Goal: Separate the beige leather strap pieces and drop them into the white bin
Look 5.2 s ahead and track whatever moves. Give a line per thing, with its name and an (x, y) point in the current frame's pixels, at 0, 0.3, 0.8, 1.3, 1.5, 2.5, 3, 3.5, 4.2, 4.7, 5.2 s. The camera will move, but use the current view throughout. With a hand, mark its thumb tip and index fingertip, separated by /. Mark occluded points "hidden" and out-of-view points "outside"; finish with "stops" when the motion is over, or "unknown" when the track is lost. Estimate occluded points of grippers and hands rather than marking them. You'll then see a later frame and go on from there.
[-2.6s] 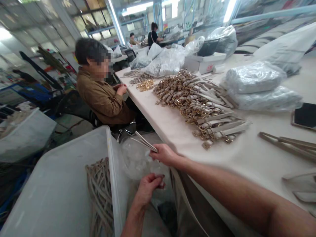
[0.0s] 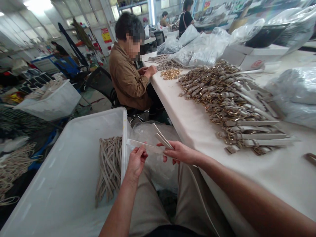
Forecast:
bundle of beige leather straps: (165, 141) (164, 145) (149, 170) (155, 177) (150, 179) (161, 177) (151, 182) (140, 188) (145, 189) (161, 141) (158, 145)
beige leather strap: (159, 151) (156, 154) (138, 183) (145, 188) (139, 187) (150, 193) (140, 186) (130, 180) (122, 219) (149, 206) (159, 190)
translucent plastic sleeve: (138, 145) (130, 144) (88, 164) (102, 180) (107, 180) hidden hidden (128, 179) (122, 219) (149, 206) (159, 190)
left hand: (146, 145)/(146, 144) (147, 148)/(146, 146) (112, 177)/(112, 173) (127, 186)/(129, 180) (136, 188)/(138, 184) unknown
right hand: (161, 153)/(156, 147) (157, 157)/(152, 148) (144, 184)/(153, 188) (147, 192)/(157, 198) (146, 193)/(156, 198) (154, 193)/(154, 195) unknown

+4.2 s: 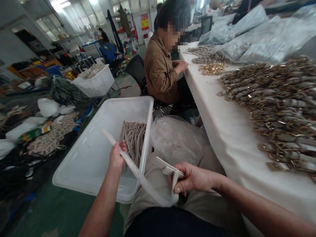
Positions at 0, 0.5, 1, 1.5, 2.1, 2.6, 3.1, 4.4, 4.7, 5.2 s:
bundle of beige leather straps: (173, 169) (192, 134) (188, 137) (197, 125) (213, 118) (213, 117) (211, 116) (192, 131) (192, 134) (185, 135)
beige leather strap: (146, 185) (170, 185) (183, 175) (176, 166) (99, 122) hidden hidden hidden hidden hidden
translucent plastic sleeve: (146, 185) (170, 185) (183, 175) (176, 166) (99, 122) hidden hidden hidden hidden hidden
translucent plastic sleeve: hidden hidden hidden hidden hidden hidden hidden (180, 146) (182, 155) (183, 168)
left hand: (120, 143)/(123, 140) (177, 167)/(179, 164) (185, 151)/(186, 153) (174, 181)/(173, 180) (103, 122)/(103, 116) (161, 125)/(162, 125) (184, 143)/(179, 150) (176, 157)/(178, 155) (185, 171)/(184, 166) (189, 166)/(184, 161)
right hand: (174, 192)/(175, 186) (181, 140)/(179, 139) (178, 143)/(178, 146) (185, 133)/(187, 136) (206, 118)/(200, 122) (208, 117)/(200, 122) (212, 116)/(199, 123) (187, 131)/(181, 140) (182, 142)/(183, 142) (179, 142)/(178, 141)

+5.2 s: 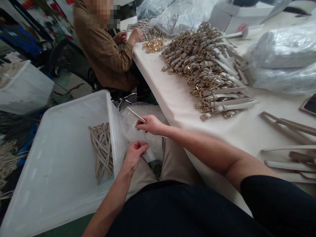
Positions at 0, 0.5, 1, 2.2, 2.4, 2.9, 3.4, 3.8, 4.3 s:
bundle of beige leather straps: (140, 118) (141, 115) (143, 113) (141, 118) (141, 118) (142, 120) (143, 122) (141, 120) (139, 123)
translucent plastic sleeve: (146, 149) (146, 155) (119, 124) (124, 117) (126, 117) (116, 121) (120, 119) (122, 115) (125, 122)
left hand: (149, 145)/(147, 142) (152, 150)/(151, 152) (122, 121)/(122, 123) (130, 115)/(135, 120) (134, 117)/(137, 123) (122, 116)/(121, 120) (127, 121)/(124, 123) (132, 121)/(130, 123) (136, 126)/(136, 129)
right hand: (137, 127)/(136, 127) (138, 125)/(137, 124) (139, 116)/(140, 126) (136, 123)/(140, 132) (134, 122)/(140, 131) (139, 126)/(139, 130) (139, 130)/(140, 133) (139, 127)/(139, 131) (135, 129)/(138, 135)

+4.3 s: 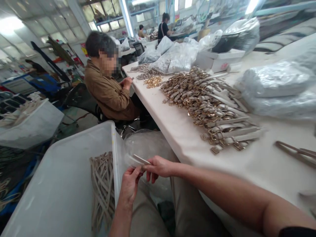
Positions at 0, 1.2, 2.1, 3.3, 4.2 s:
bundle of beige leather straps: (144, 160) (146, 157) (145, 160) (148, 152) (149, 156)
beige leather strap: (138, 163) (142, 159) (138, 162) (146, 155) (150, 164)
translucent plastic sleeve: (129, 161) (133, 154) (126, 162) (130, 140) (140, 154)
left hand: (142, 166)/(141, 169) (143, 159)/(141, 159) (133, 163)/(130, 163) (135, 141)/(132, 141) (143, 152)/(139, 152)
right hand: (140, 168)/(144, 176) (147, 163)/(146, 170) (143, 168)/(146, 175) (148, 160)/(148, 165) (150, 162)/(153, 170)

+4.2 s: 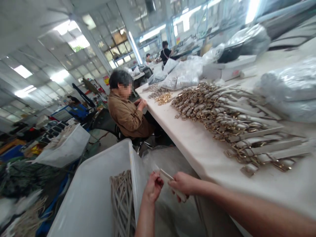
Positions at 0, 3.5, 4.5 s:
bundle of beige leather straps: (168, 176) (171, 170) (171, 164)
beige leather strap: (170, 185) (174, 206) (167, 201)
translucent plastic sleeve: (159, 173) (174, 206) (167, 201)
right hand: (171, 183)/(174, 193) (160, 179)/(165, 184) (160, 176)/(167, 177)

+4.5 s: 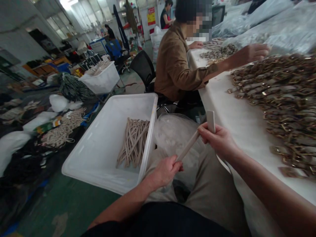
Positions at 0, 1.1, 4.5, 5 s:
bundle of beige leather straps: (212, 125) (222, 119) (183, 141) (181, 138)
right hand: (195, 129)/(198, 133) (217, 115)/(206, 123) (180, 136)/(178, 138) (176, 139)/(177, 150)

